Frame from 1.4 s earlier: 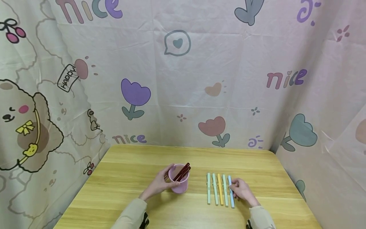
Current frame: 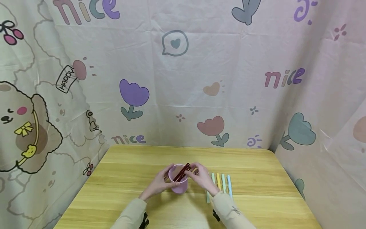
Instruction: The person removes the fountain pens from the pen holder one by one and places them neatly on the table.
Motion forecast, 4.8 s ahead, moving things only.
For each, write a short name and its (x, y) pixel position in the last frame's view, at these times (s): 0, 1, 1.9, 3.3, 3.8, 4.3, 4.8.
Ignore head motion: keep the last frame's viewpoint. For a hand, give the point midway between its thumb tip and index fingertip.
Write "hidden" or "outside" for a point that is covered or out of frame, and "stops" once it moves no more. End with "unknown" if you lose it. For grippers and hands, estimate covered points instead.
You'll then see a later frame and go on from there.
dark red fountain pen: (183, 174) (183, 175) (186, 174) (189, 172) (194, 171) (199, 170) (203, 169)
right hand: (183, 172) (183, 173) (185, 172) (190, 169) (196, 167) (202, 166) (205, 169)

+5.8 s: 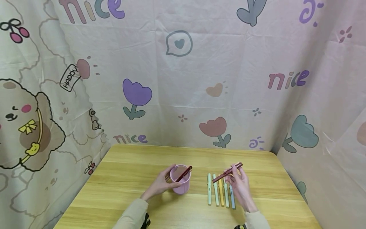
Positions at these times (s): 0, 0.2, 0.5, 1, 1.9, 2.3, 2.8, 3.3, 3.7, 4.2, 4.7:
dark red fountain pen: (228, 172) (229, 173) (233, 176) (238, 181) (238, 190) (239, 191) (238, 193) stops
right hand: (230, 169) (230, 169) (232, 170) (236, 174) (235, 186) (235, 189) stops

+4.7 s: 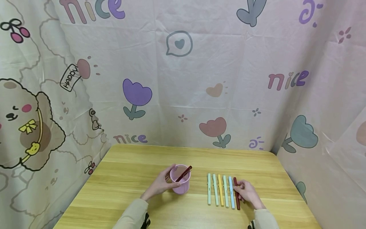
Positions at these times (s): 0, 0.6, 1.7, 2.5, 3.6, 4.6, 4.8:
right hand: (233, 189) (233, 189) (234, 188) (228, 181) (192, 171) (184, 174) (185, 175)

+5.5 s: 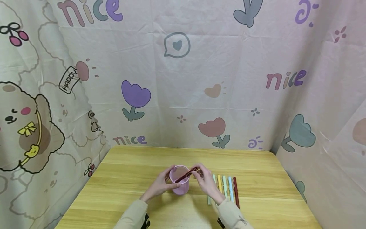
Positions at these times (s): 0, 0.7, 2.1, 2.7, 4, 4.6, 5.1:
dark red fountain pen: (188, 174) (196, 171) (215, 168) (232, 173) (247, 185) (244, 192) (242, 194)
right hand: (188, 172) (199, 167) (216, 169) (234, 168) (244, 179) (241, 187) (238, 190)

